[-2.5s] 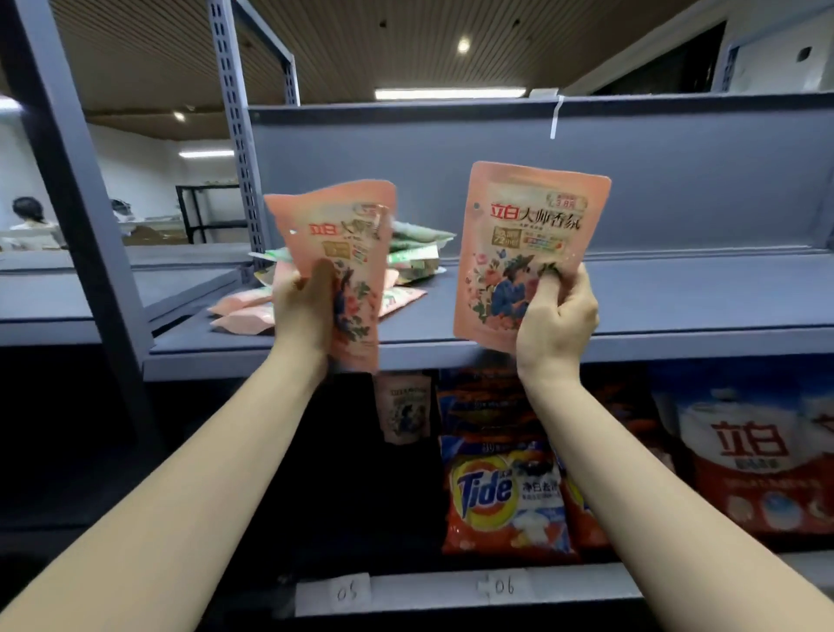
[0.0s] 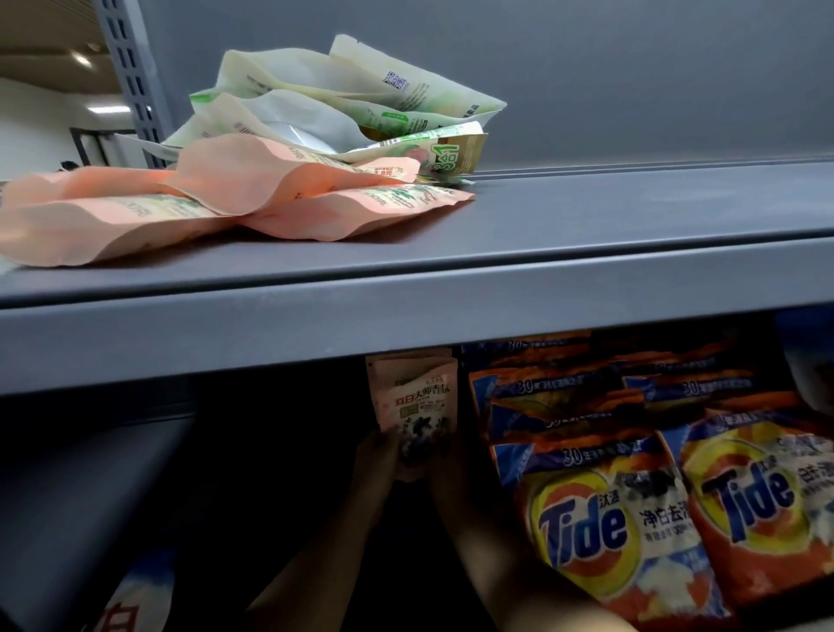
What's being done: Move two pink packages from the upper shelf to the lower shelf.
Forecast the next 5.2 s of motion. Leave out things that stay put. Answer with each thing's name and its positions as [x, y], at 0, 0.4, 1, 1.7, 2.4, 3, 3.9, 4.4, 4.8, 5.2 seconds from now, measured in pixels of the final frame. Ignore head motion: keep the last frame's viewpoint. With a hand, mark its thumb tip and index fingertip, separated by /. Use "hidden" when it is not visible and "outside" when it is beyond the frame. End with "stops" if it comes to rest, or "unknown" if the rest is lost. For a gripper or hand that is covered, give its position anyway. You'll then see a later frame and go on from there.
pink detergent pouch: [280, 172] [280, 172] [280, 172] [280, 172] [302, 169] [394, 185] [430, 59] outside hidden outside
pink detergent pouch: [358, 211] [358, 211] [358, 211] [358, 211] [386, 219] [525, 113] [688, 43] outside outside [613, 496]

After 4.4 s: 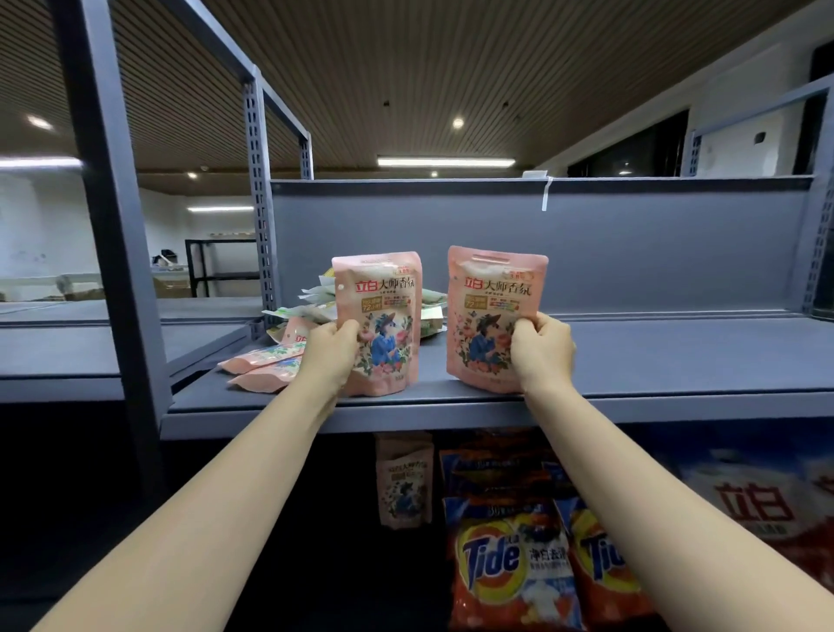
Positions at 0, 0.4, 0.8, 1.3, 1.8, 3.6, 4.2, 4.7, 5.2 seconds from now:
pink detergent pouch: [378, 323] [331, 389] [338, 513] [342, 551] [360, 535] [401, 505] stops
pink detergent pouch: [493, 319] [497, 377] [454, 500] [406, 530] [404, 487] [406, 459] hidden hidden hidden
pink detergent pouch: [261, 358] [261, 358] [261, 358] [261, 358] [261, 358] [261, 358] [261, 358] [261, 358] [287, 353]
pink detergent pouch: [267, 377] [267, 377] [267, 377] [267, 377] [267, 377] [267, 377] [267, 377] [267, 377] [299, 374]
left hand: [354, 326]/[368, 333] [290, 379]/[309, 388] [297, 500]/[317, 512] [311, 549]/[317, 541] [335, 535]/[343, 528] [371, 526]/[372, 526] [349, 471]/[344, 490] [258, 322]/[267, 331] [264, 349]/[258, 360]
right hand: [525, 321]/[503, 330] [539, 373]/[520, 398] [496, 489]/[482, 513] [430, 539]/[425, 534] [420, 503]/[412, 499] [409, 559]/[423, 536] [394, 497]/[396, 503] [342, 358]/[346, 377] [332, 361]/[327, 366]

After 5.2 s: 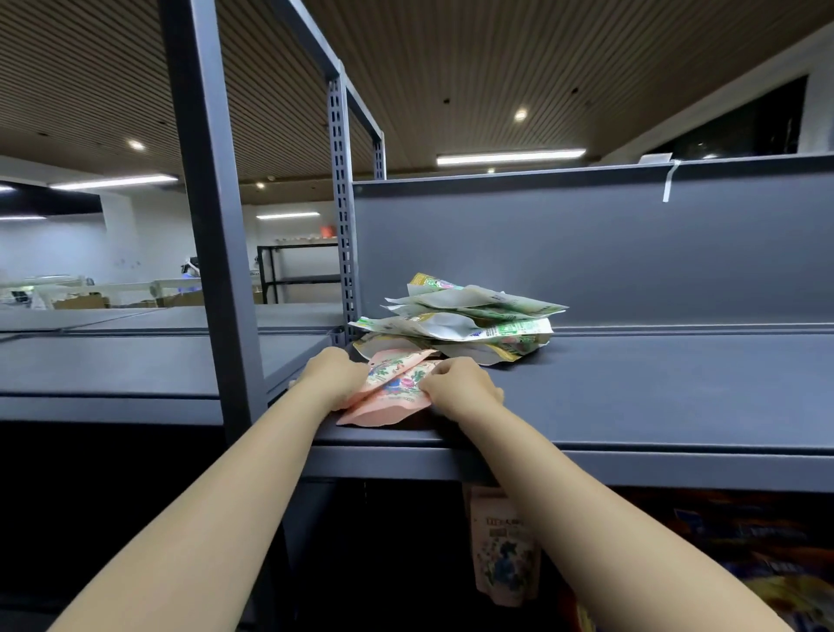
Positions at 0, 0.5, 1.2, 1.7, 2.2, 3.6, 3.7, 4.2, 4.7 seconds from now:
pink detergent pouch: [380, 371] [413, 367] [398, 341] [405, 394] [432, 574] [485, 603] [489, 603] [512, 594] [512, 586]
pink detergent pouch: [397, 397] [473, 369] [536, 343] [625, 408] [572, 578] [507, 533] stops
left hand: [356, 367]/[349, 378] [383, 380]/[388, 369] [360, 344]/[385, 358] [346, 395]/[375, 429] [383, 568]/[392, 591] [465, 604]/[470, 589] [473, 612]/[475, 594] [493, 612]/[485, 591] [482, 614]/[473, 616]
right hand: [432, 383]/[426, 388] [484, 353]/[477, 352] [572, 353]/[550, 354] [656, 404]/[635, 423] [620, 572]/[609, 588] [530, 628]/[554, 603] [523, 628]/[540, 604] [523, 613]/[543, 594] outside/[562, 619]

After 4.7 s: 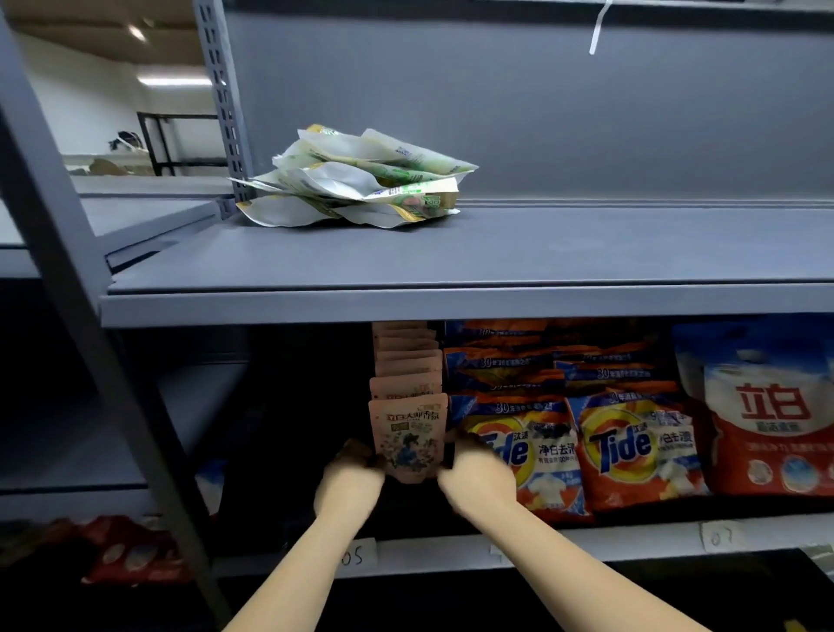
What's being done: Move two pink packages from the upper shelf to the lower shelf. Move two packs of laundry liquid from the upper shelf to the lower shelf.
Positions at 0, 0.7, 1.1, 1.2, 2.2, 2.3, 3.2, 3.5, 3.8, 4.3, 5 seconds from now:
white and green laundry pouch: hidden [351, 139] [351, 139] [351, 139] [353, 140] [347, 147] [306, 166] [284, 164] [296, 165] [233, 257] [251, 437]
white and green laundry pouch: [417, 154] [417, 154] [417, 154] [417, 154] [395, 173] [399, 184] [422, 196] [429, 170] [463, 168] [483, 235] [396, 418]
left hand: [379, 452]/[372, 455] [337, 205]/[333, 217] [313, 127]/[320, 121] [311, 111]/[325, 108] [340, 140]/[322, 145] [335, 128]/[329, 142] [268, 136]/[245, 143] [251, 153]/[222, 161] [268, 190]/[271, 183] [150, 249]/[159, 289] [203, 460]/[223, 462]
right hand: [442, 461]/[447, 447] [452, 242]/[449, 256] [451, 163]/[443, 162] [449, 152]/[445, 143] [407, 173]/[418, 171] [400, 173]/[413, 183] [427, 172]/[442, 171] [460, 153]/[473, 157] [497, 170]/[499, 177] [524, 234]/[524, 233] [431, 423]/[423, 401]

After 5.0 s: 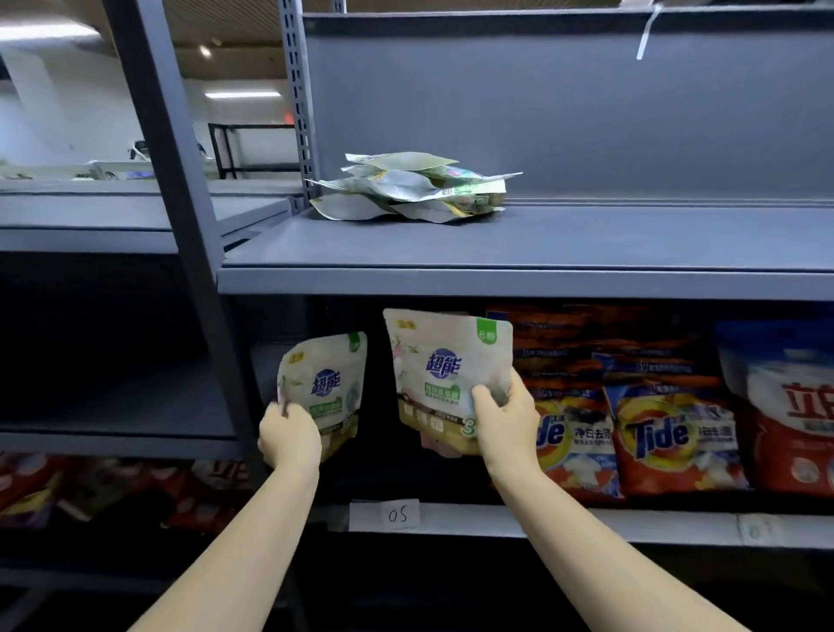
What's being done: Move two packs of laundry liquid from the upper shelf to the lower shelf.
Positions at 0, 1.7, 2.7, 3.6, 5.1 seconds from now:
white and green laundry pouch: [322, 395] [372, 319] [372, 319] hidden hidden
white and green laundry pouch: [447, 381] [365, 367] [370, 354] stops
white and green laundry pouch: [469, 176] [469, 176] [469, 176] [469, 176] [498, 133]
left hand: [281, 412]/[296, 416] [350, 374]/[351, 368] [354, 373]/[344, 376] [344, 209]/[349, 225] [369, 163]/[373, 159]
right hand: [476, 388]/[471, 367] [385, 375]/[396, 369] [376, 377]/[401, 364] [437, 251]/[438, 274] [547, 103]/[531, 118]

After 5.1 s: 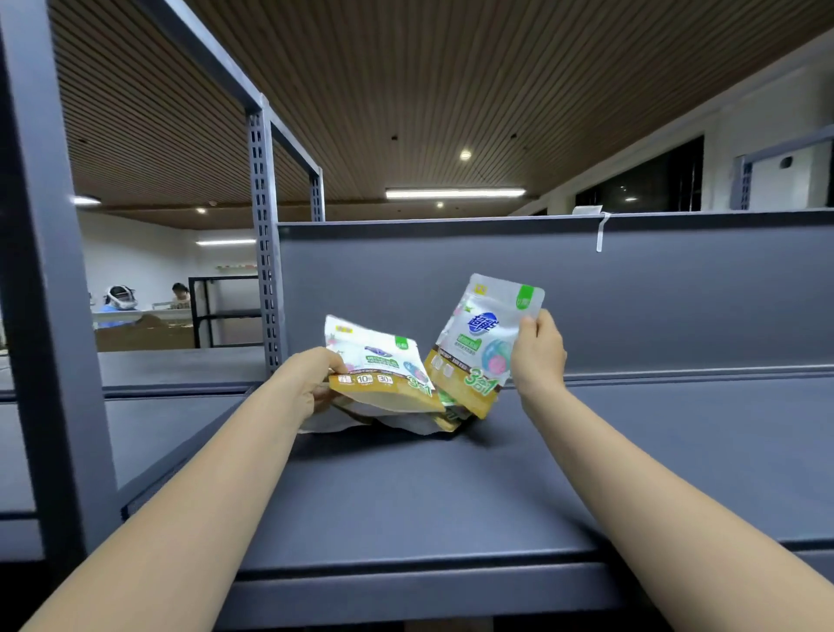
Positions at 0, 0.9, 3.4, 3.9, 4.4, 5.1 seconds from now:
white and green laundry pouch: [380, 366] [358, 416] [319, 604] [319, 604] [319, 604] hidden
white and green laundry pouch: [482, 344] [535, 413] outside outside stops
left hand: [340, 378]/[344, 372] [311, 445]/[308, 465] outside outside outside outside
right hand: [530, 316]/[514, 327] [579, 410]/[585, 438] outside outside/[392, 625] outside outside

